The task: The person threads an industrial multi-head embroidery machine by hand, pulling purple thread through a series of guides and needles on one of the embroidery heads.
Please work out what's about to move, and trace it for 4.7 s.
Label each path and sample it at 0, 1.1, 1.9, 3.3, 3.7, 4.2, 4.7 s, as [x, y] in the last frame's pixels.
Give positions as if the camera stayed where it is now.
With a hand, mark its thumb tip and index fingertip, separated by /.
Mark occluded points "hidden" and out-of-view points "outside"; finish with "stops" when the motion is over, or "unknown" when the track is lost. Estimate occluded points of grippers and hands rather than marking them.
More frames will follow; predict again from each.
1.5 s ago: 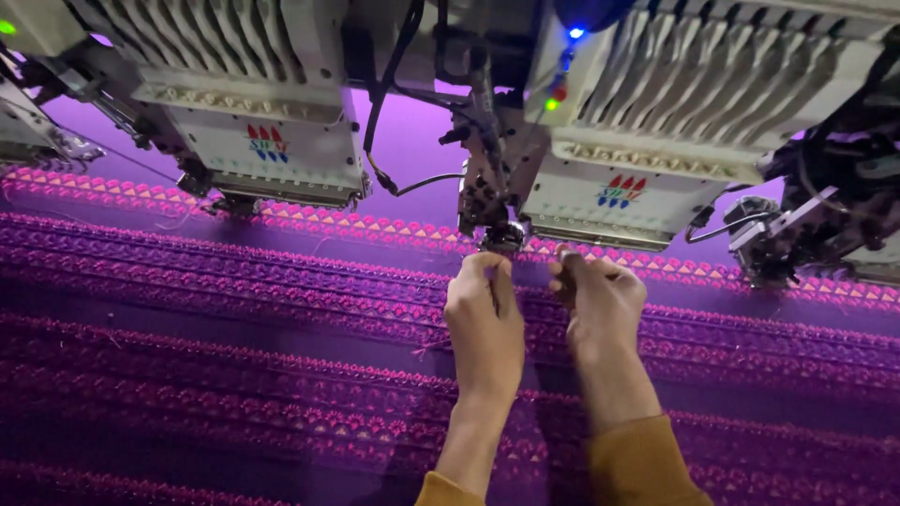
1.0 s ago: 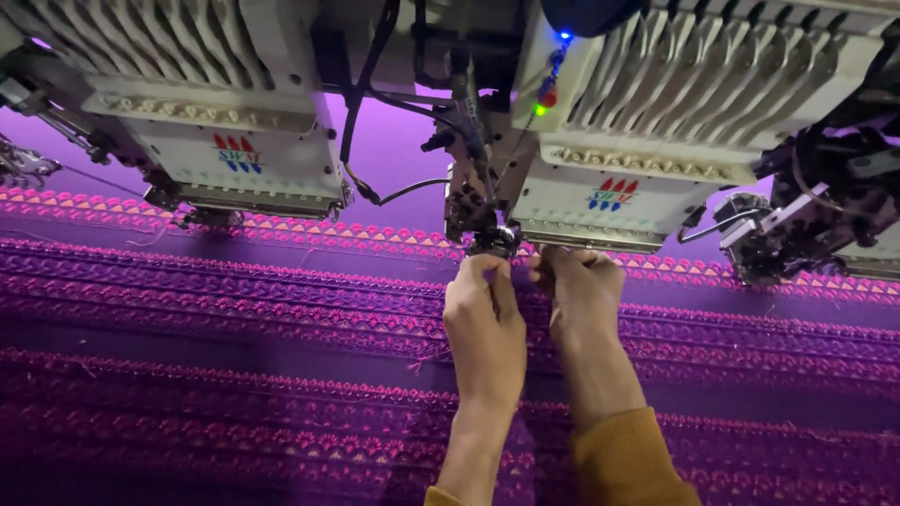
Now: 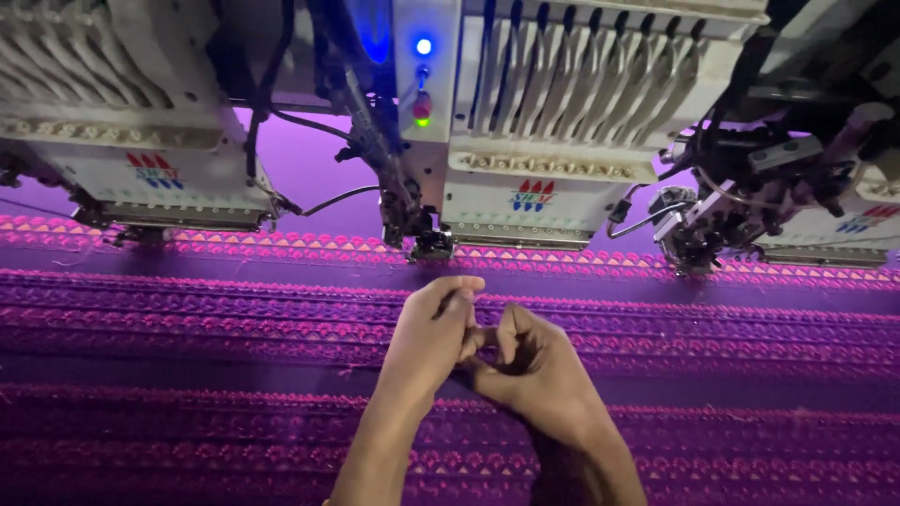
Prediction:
thin pink-purple thread: [471, 302] [481, 291] [476, 297] [449, 276] [458, 284] [450, 306] [452, 315]
left hand: [463, 289]/[489, 282] [452, 300]/[473, 299] [444, 305]/[452, 323] [404, 327]/[415, 344] [436, 341]/[449, 361] [412, 354]/[441, 379] [414, 369]/[445, 391]
right hand: [474, 371]/[513, 355] [495, 271]/[512, 302] [503, 313]/[532, 329] [479, 252]/[484, 260] [473, 253]/[478, 258] [469, 251]/[484, 267] [473, 252]/[480, 252]

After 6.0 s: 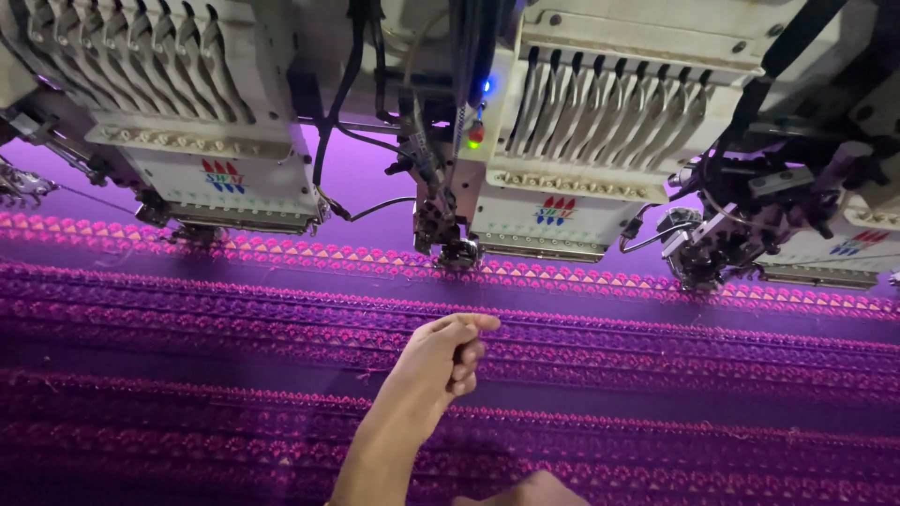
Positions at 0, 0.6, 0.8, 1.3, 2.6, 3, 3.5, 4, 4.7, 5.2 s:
left hand: [471, 328]/[494, 328] [490, 399]/[509, 425] [471, 391]/[491, 415] [464, 365]/[480, 387] [417, 344]/[429, 369] [375, 277]/[385, 301] [387, 280]/[405, 304] [452, 304]/[471, 317] [471, 336]/[485, 350] [465, 322]/[487, 324]
right hand: [463, 488]/[502, 492] [524, 289]/[496, 292] [514, 278]/[492, 281] [513, 244]/[495, 237] [478, 408]/[455, 426] [500, 279]/[520, 284] [487, 258]/[511, 267] [489, 353]/[506, 379] [496, 262]/[485, 270] [495, 244]/[481, 245]

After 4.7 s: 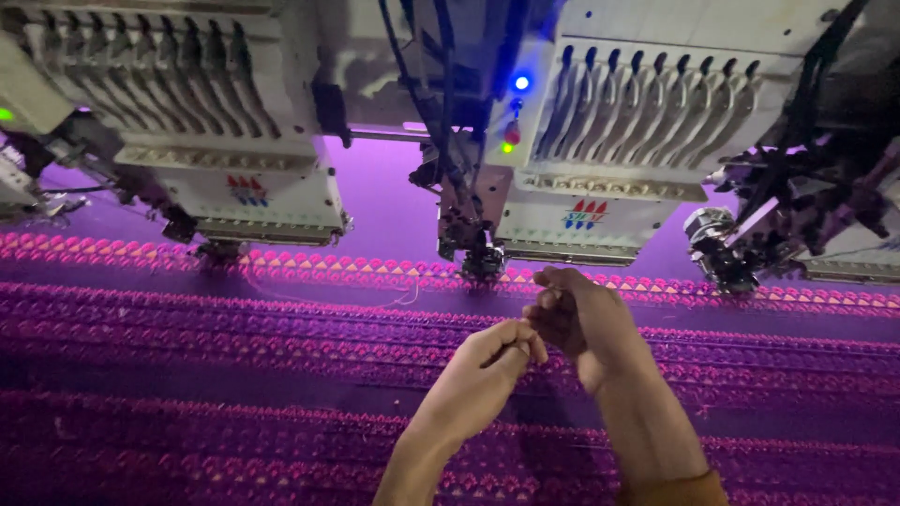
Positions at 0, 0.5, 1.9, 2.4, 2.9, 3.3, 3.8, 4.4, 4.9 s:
long pink-purple thread: [326, 302] [326, 302] [326, 302] [326, 302] [326, 302] [314, 300] [316, 295] [404, 300] [418, 288]
left hand: [528, 348]/[544, 363] [518, 333]/[541, 335] [640, 342]/[652, 348] [567, 400]/[585, 403] [330, 311]/[346, 311] [304, 305]/[318, 307] [305, 307]/[321, 306] [382, 303]/[379, 292] [384, 273]/[378, 289]
right hand: [546, 270]/[534, 279] [546, 252]/[531, 254] [686, 341]/[677, 336] [578, 398]/[574, 392] [409, 308]/[397, 286] [406, 300]/[394, 287] [394, 282]/[398, 283] [429, 299]/[426, 299] [440, 294]/[434, 295]

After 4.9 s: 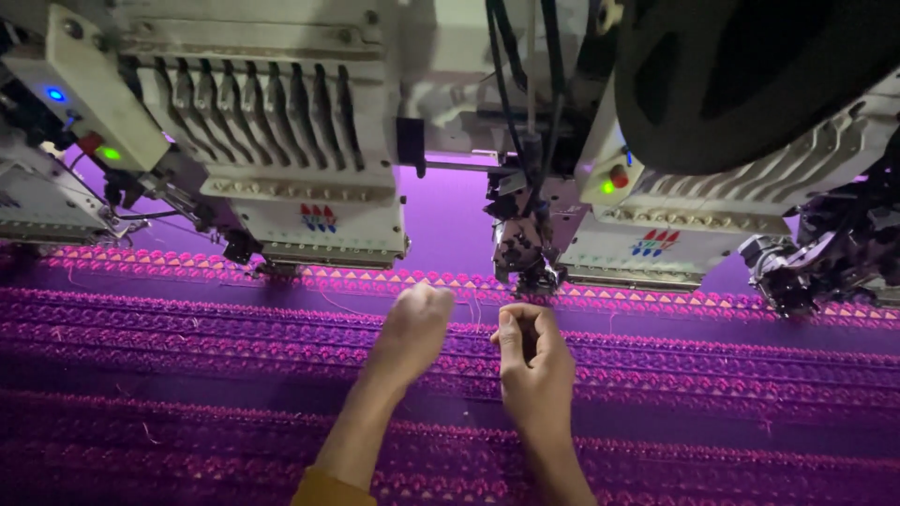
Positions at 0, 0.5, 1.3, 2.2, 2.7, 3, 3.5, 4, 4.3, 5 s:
left hand: [446, 293]/[439, 308] [469, 314]/[468, 312] [446, 390]/[452, 400] [409, 365]/[383, 378] [430, 383]/[381, 382] [432, 375]/[393, 376] [442, 367]/[400, 368] [425, 360]/[396, 367] [418, 371]/[390, 378] [401, 348]/[425, 380]
right hand: [506, 317]/[498, 316] [521, 317]/[512, 316] [468, 383]/[445, 340] [507, 308]/[515, 308] [524, 317]/[503, 320] [524, 317]/[504, 319] [482, 316]/[493, 321] [476, 313]/[468, 318] [508, 388]/[508, 399] [438, 369]/[417, 333]

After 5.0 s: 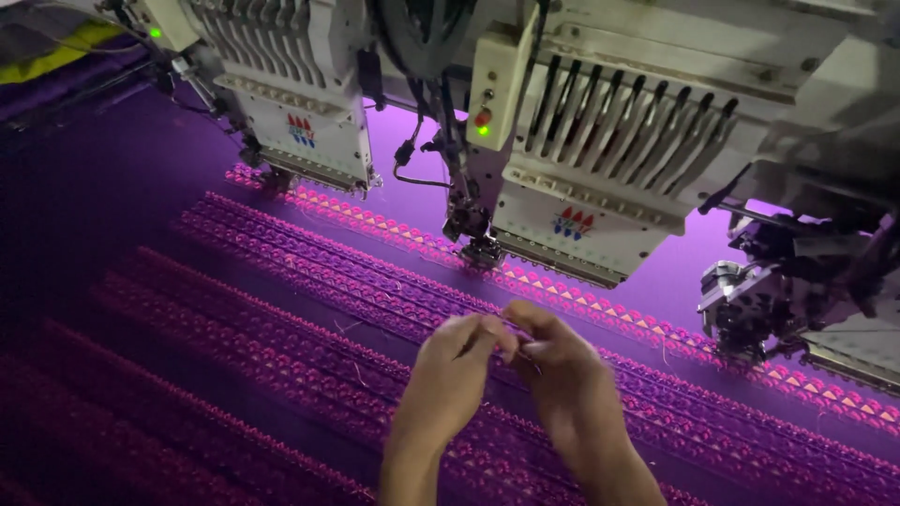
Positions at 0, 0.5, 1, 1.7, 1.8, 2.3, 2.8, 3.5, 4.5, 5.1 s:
thin pink-purple thread: hidden hidden hidden hidden hidden hidden [296, 194] [307, 235] [265, 288] [218, 208]
left hand: [497, 320]/[509, 356] [429, 282]/[459, 322] [455, 341]/[462, 391] [444, 311]/[451, 350] [438, 310]/[443, 351] [174, 227]/[205, 245] [165, 223]/[205, 240] [237, 227]/[268, 221] [208, 246]/[244, 243] [205, 251]/[223, 244]
right hand: [523, 350]/[510, 314] [550, 270]/[551, 268] [524, 290]/[515, 287] [511, 248]/[506, 255] [505, 256]/[502, 257] [301, 211]/[306, 210] [304, 182]/[310, 194] [276, 268]/[271, 263] unknown

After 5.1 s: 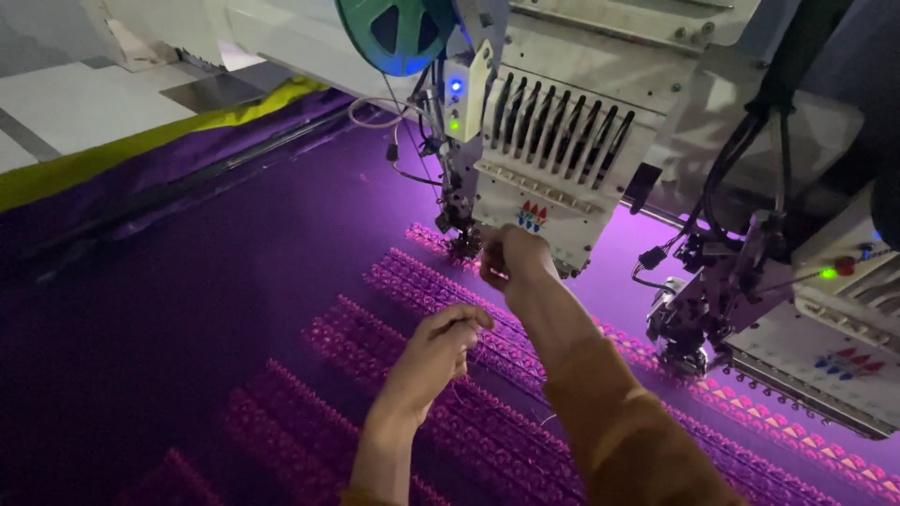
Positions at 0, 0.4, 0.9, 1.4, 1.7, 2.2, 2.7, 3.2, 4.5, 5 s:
thin pink-purple thread: [481, 287] [486, 284] [503, 379] [544, 364] [581, 405] hidden hidden hidden hidden hidden
left hand: [477, 331]/[498, 329] [473, 336]/[493, 329] [508, 337]/[525, 360] [538, 293]/[529, 317] [590, 356]/[579, 379] [570, 364]/[565, 381] outside [891, 498]/outside [605, 414]/[597, 420] [602, 375]/[597, 383]
right hand: [494, 235]/[486, 234] [489, 238]/[492, 234] [528, 393]/[497, 408] [564, 388]/[549, 396] [589, 381]/[580, 389] [616, 418]/[599, 421] outside outside outside outside

